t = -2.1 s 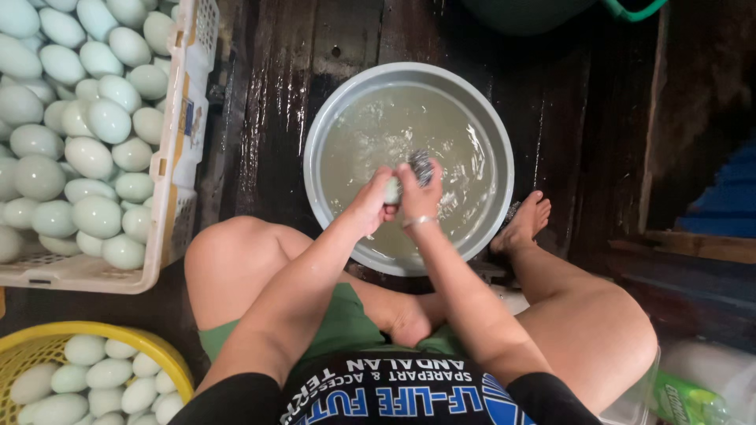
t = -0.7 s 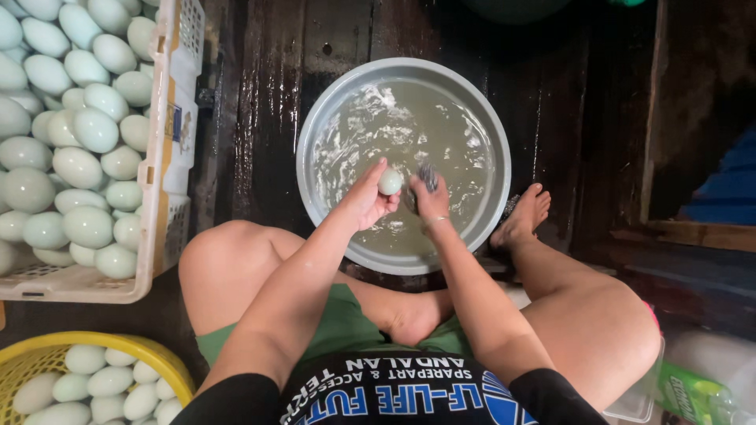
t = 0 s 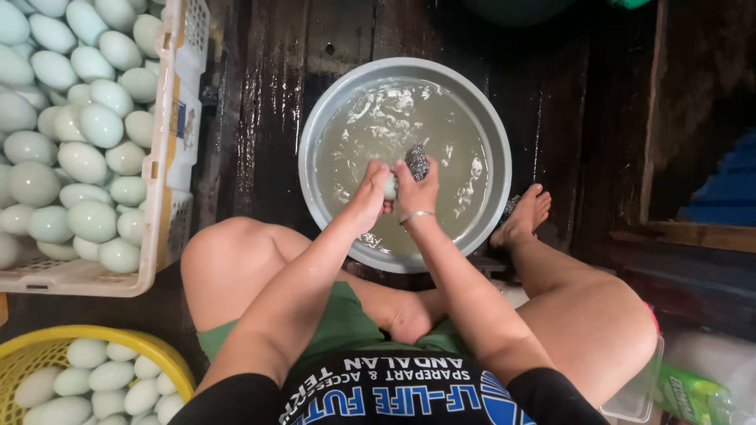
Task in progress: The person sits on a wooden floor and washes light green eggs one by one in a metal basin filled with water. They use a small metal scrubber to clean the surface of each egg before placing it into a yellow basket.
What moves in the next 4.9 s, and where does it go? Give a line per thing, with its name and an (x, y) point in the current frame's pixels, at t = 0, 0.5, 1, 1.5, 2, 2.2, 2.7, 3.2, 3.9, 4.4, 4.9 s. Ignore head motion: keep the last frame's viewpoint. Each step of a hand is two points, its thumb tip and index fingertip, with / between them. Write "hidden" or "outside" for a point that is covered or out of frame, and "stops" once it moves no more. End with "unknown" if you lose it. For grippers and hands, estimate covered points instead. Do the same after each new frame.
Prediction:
steel wool scrubber: (417, 163) (406, 170) (424, 171) (407, 167) (417, 198) (423, 186) (418, 168) hidden hidden hidden hidden
light green egg: (389, 185) (392, 185) (396, 184) (383, 184) (389, 179) (387, 181) (390, 190) hidden hidden hidden (261, 119)
left hand: (382, 164)/(391, 175) (382, 164)/(391, 172) (391, 164)/(403, 167) (379, 162)/(384, 170) (388, 158)/(394, 164) (384, 157)/(384, 169) (395, 168)/(386, 179) (374, 203)/(367, 210) (366, 220)/(359, 201) (352, 209)/(352, 203) (278, 121)/(260, 94)
right hand: (394, 162)/(417, 155) (388, 168)/(424, 156) (406, 175)/(435, 163) (391, 166)/(416, 156) (401, 212)/(418, 194) (406, 188)/(423, 184) (406, 167)/(421, 163) (428, 192)/(442, 178) (393, 218)/(390, 197) (392, 211)/(393, 209) (413, 223)/(408, 194)

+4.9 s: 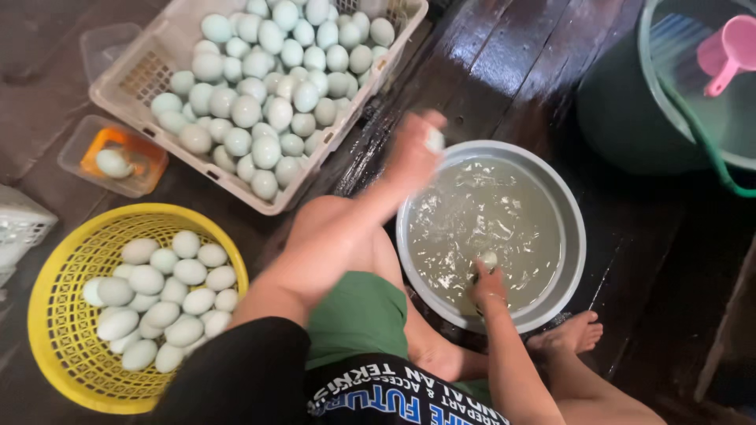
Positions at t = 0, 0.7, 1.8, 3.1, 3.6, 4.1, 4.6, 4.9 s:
steel wool scrubber: hidden hidden (450, 251) (494, 232) (479, 234) (491, 231) (504, 240) (486, 262)
light green egg: (432, 139) (311, 123) (310, 142) stops
light green egg: (487, 261) (489, 264) (461, 234) (468, 242) (470, 245) (472, 248) (477, 252) (473, 231)
left hand: (439, 147)/(440, 124) (319, 128)/(318, 121) (465, 224)/(464, 225) (478, 226)/(479, 238) (479, 222)/(478, 233) (479, 231)/(482, 241) (484, 234)/(487, 245) (480, 210)/(477, 222)
right hand: (472, 285)/(478, 260) (467, 290)/(475, 265) (443, 267)/(447, 234) (486, 223)/(499, 218) (468, 232)/(471, 230) (496, 225)/(493, 225) (503, 235)/(515, 229) (475, 266)/(484, 257)

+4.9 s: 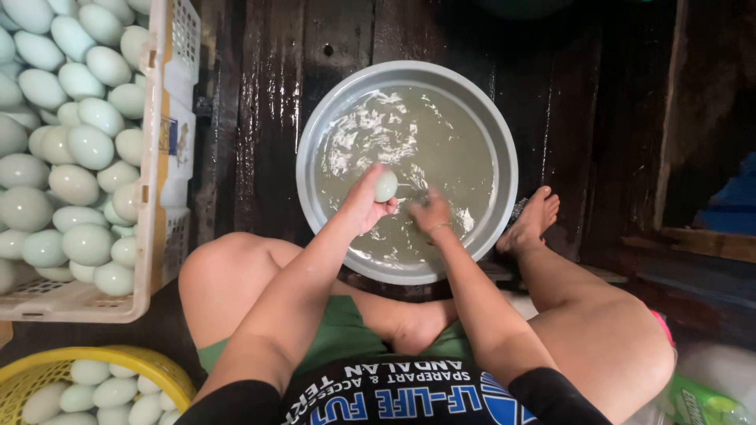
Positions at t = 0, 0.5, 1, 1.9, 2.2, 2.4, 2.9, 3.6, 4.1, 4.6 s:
steel wool scrubber: (421, 198) (404, 173) (400, 182) (427, 175) (420, 199) (391, 178) (405, 168) (414, 167) (393, 181) (395, 181)
light green egg: (385, 185) (390, 199) (393, 200) (398, 202) (385, 186) (378, 179) (389, 194) (398, 197) (401, 195) (404, 194)
left hand: (380, 161)/(386, 172) (389, 176)/(398, 185) (386, 175)/(393, 184) (393, 178)/(402, 191) (380, 164)/(384, 176) (375, 160)/(387, 172) (387, 172)/(398, 181) (397, 174)/(404, 188) (401, 176)/(406, 184) (403, 170)/(416, 176)
right hand: (412, 208)/(417, 194) (402, 173)/(405, 165) (393, 181)/(402, 172) (419, 176)/(435, 159) (414, 206)/(420, 193) (386, 188)/(394, 165) (393, 170)/(397, 161) (408, 169)/(412, 161) (385, 182)/(394, 167) (414, 222)/(419, 198)

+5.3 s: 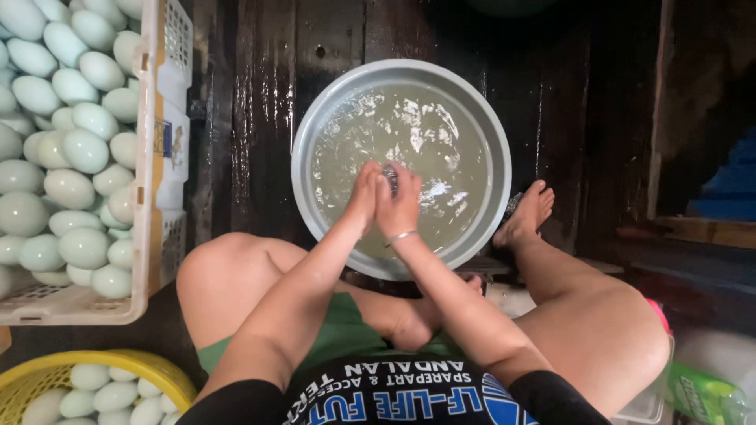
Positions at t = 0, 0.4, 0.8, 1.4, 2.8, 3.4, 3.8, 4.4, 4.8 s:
steel wool scrubber: (390, 178) (400, 169) (402, 167) (411, 197) (409, 167) (407, 167) (394, 180) (410, 162) (403, 174)
right hand: (380, 177)/(389, 164) (396, 167)/(398, 165) (399, 166)/(397, 163) (404, 211)/(408, 186) (398, 166)/(412, 152) (393, 165)/(404, 154) (387, 182)/(402, 163) (402, 167)/(411, 151) (391, 174)/(412, 158)

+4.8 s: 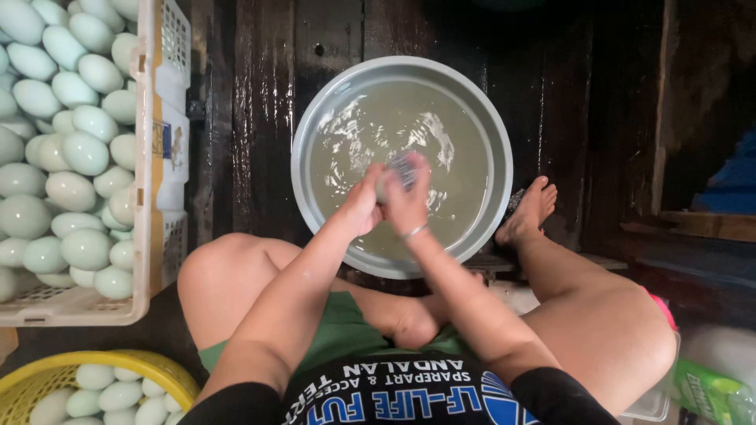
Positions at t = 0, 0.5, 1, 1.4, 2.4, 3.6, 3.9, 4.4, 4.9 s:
steel wool scrubber: (403, 172) (417, 169) (398, 169) (403, 173) (398, 169) (415, 158) (419, 192) (396, 171) (406, 159)
left hand: (384, 164)/(391, 174) (383, 162)/(396, 173) (361, 154)/(381, 169) (378, 164)/(386, 192) (374, 165)/(387, 173) (380, 165)/(394, 174) (380, 158)/(405, 161) (380, 163)/(383, 171) (389, 170)/(395, 173)
right hand: (391, 173)/(412, 156) (408, 171)/(425, 156) (388, 170)/(405, 153) (385, 170)/(400, 157) (384, 171)/(406, 148) (403, 161)/(417, 145) (411, 203)/(421, 180) (387, 167)/(399, 154) (383, 172)/(395, 157)

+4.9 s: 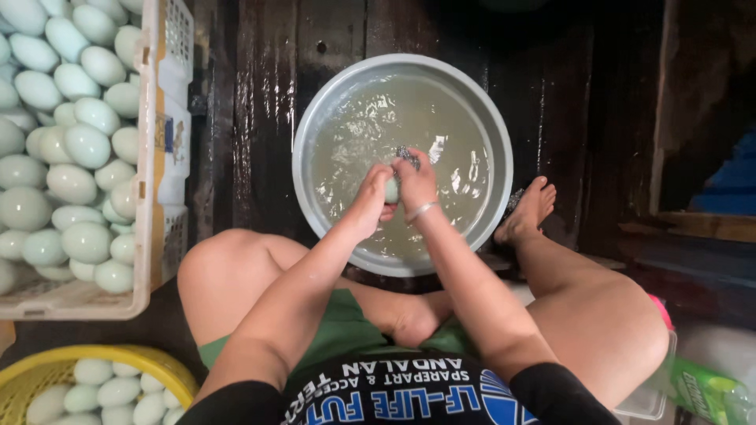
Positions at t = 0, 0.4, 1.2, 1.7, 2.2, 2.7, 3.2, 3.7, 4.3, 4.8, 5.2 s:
steel wool scrubber: (406, 158) (399, 168) (424, 174) (420, 180) (397, 173) hidden hidden hidden hidden hidden hidden
light green egg: (390, 189) (391, 189) (393, 190) (387, 186) hidden hidden hidden hidden (144, 134) (45, 212) (48, 224)
left hand: (390, 169)/(395, 173) (390, 165)/(394, 174) (395, 166)/(406, 193) (377, 160)/(404, 167) (371, 156)/(386, 166) (376, 202)/(361, 193) (354, 231)/(351, 212) (351, 211)/(354, 205) (186, 140)/(140, 105) (79, 200)/(35, 201) (246, 165)/(236, 153)
right hand: (384, 170)/(395, 156) (388, 168)/(402, 152) (414, 172)/(428, 159) (420, 174)/(425, 166) (387, 170)/(398, 154) (434, 193)/(456, 161) (410, 193)/(414, 189) (407, 237)/(411, 227) (403, 225)/(411, 226) (412, 224)/(423, 225) (395, 234)/(408, 219)

